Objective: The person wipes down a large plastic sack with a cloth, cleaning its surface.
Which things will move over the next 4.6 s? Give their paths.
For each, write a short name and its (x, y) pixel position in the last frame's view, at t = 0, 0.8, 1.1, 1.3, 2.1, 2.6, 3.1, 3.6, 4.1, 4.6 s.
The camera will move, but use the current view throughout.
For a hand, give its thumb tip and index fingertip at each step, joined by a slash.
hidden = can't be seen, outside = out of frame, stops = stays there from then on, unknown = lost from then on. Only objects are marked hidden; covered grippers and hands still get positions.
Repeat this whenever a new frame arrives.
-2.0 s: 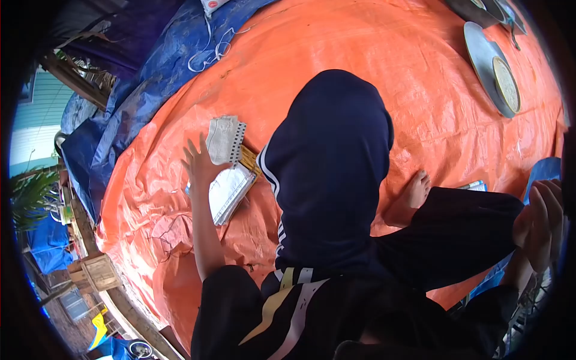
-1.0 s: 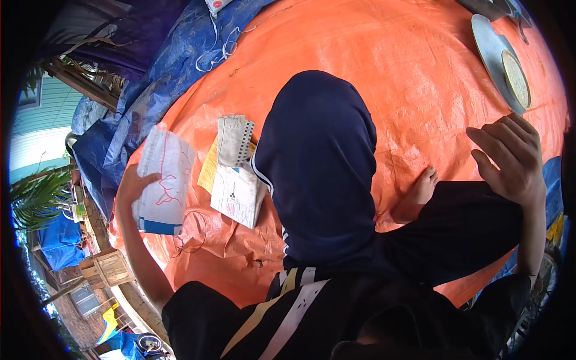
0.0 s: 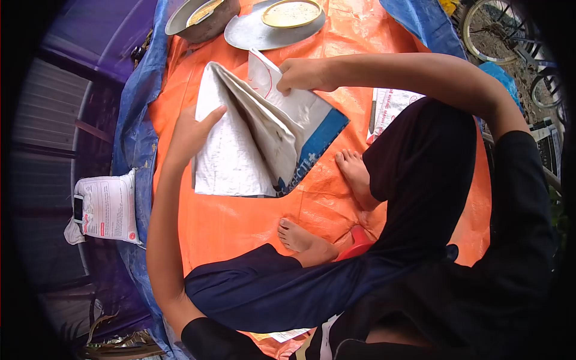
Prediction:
white woven feed sack with pig print: (263, 133) (264, 147) (241, 117) (235, 144) (263, 155) (262, 149) stops
left hand: (222, 104)/(222, 116) (221, 124)/(209, 129) (182, 102)/(197, 111) (172, 96)/(192, 100) (228, 92)/(221, 77) (228, 82)/(226, 76) stops
right hand: (281, 95)/(278, 95) (293, 68)/(292, 52) (243, 41)/(239, 35) (220, 62)/(231, 44) (191, 88)/(201, 93) (191, 71)/(197, 86) (199, 48)/(201, 83) (192, 53)/(194, 84) (204, 38)/(201, 77) (206, 38)/(200, 77)

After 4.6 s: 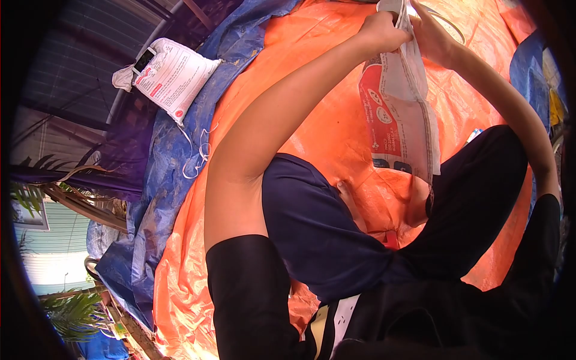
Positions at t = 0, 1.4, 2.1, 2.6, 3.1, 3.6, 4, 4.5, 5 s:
white woven feed sack with pig print: (400, 104) (396, 113) (402, 110) (406, 114) (412, 120) (405, 111) (380, 91) (322, 15) (382, 120)
left hand: (411, 38)/(403, 32) (352, 61)/(348, 51) (430, 58)/(399, 34) (427, 43)/(405, 46) (410, 25)/(406, 48) (374, 21)/(372, 22) (294, 14)/(294, 21) (120, 34)/(123, 31) (230, 168)/(233, 158)
right hand: outside/(382, 19) (447, 43)/(447, 44) (420, 0)/(399, 11) outside/(385, 15) (400, 4)/(385, 16) (407, 14)/(398, 23) (454, 24)/(458, 24) unknown

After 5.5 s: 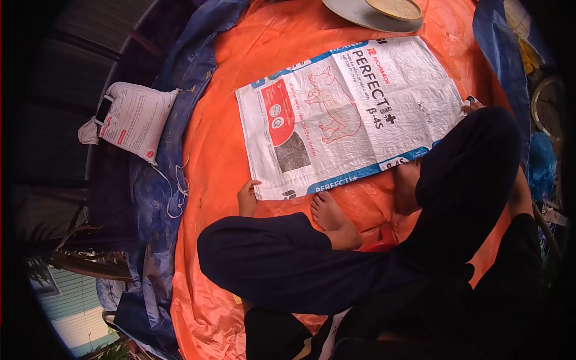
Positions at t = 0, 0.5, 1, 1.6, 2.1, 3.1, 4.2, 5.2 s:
beige cleaning cloth: hidden hidden hidden hidden (230, 254) (279, 170) (327, 145) (277, 157)
left hand: (252, 193)/(259, 183) (261, 199)/(265, 196) (263, 197)/(265, 196) (258, 195)/(256, 193) (262, 200)/(254, 195) (281, 197)/(271, 188) (332, 152)/(319, 150) (298, 166)/(278, 154)
right hand: (456, 135)/(457, 126) (454, 135)/(457, 124) (453, 135)/(457, 122) (450, 134)/(456, 119) (446, 133)/(452, 114) (415, 137)/(422, 109) (409, 142)/(420, 112) (422, 132)/(426, 104)

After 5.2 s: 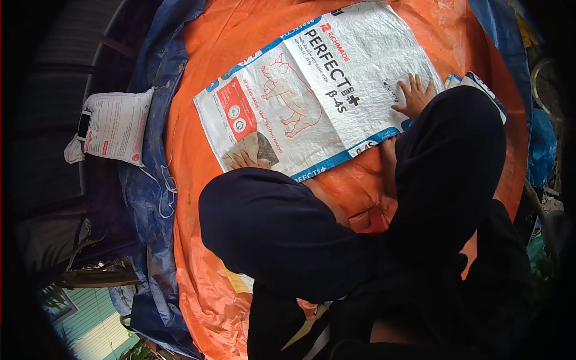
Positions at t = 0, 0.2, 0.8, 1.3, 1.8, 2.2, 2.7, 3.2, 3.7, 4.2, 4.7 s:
white woven feed sack with pig print: (317, 94) (315, 91) (312, 91) (310, 91) hidden hidden hidden (309, 92) (308, 93) (308, 99) (306, 98)
beige cleaning cloth: (243, 151) (287, 135) (283, 141) (278, 156) (287, 158) (295, 160) (305, 162) (307, 162) (305, 147) (310, 112) (232, 163)
left hand: (265, 157)/(244, 148) (303, 147)/(286, 124) (286, 153)/(271, 135) (300, 173)/(291, 153) unknown

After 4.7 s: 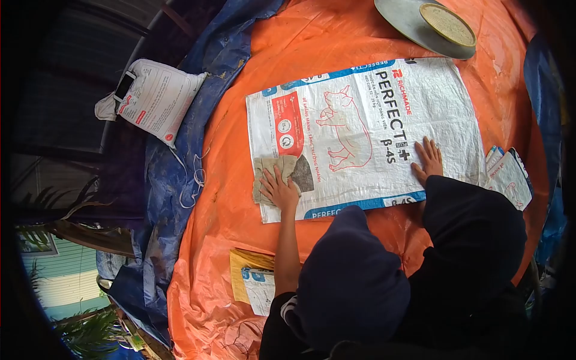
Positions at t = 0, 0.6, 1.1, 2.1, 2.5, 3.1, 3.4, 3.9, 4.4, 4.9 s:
beige cleaning cloth: (275, 179) (361, 151) (275, 163) (331, 135) (268, 157) (269, 173) (295, 165) (338, 124) (269, 147) (346, 126)
left hand: (289, 179)/(274, 166) (381, 162)/(377, 141) (291, 157)/(278, 145) (351, 133)/(345, 116) (277, 148)/(267, 137) (279, 166)/(270, 155) (314, 161)/(310, 147) (358, 121)/(354, 106) (281, 138)/(272, 129) (368, 132)/(368, 116)
right hand: (413, 166)/(417, 143) (414, 166)/(416, 142) (415, 165)/(416, 143) (414, 165)/(416, 142) (415, 166)/(417, 143) (423, 176)/(424, 152) (418, 172)/(420, 157) (406, 171)/(406, 150) stops

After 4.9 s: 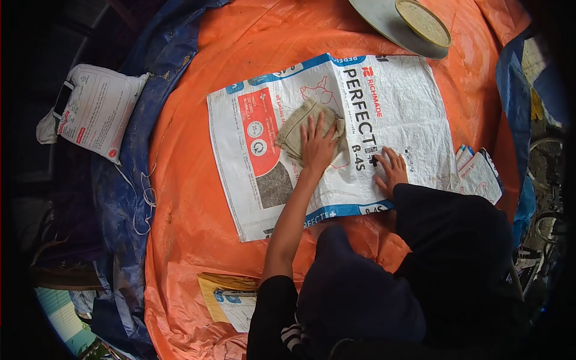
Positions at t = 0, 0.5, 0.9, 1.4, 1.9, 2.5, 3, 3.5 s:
beige cleaning cloth: (311, 132) (237, 146) (229, 207) (265, 160) (322, 101) (214, 127) (309, 120) (228, 126)
left hand: (336, 139)/(336, 121) (253, 137)/(246, 125) (238, 200)/(228, 187) (273, 160)/(262, 146) (337, 119)/(343, 105) (230, 127)/(224, 116) (333, 128)/(329, 103) (239, 116)/(231, 105)
right hand: (377, 176)/(377, 156) (380, 176)/(381, 152) (397, 168)/(397, 145) (399, 162)/(399, 142) stops

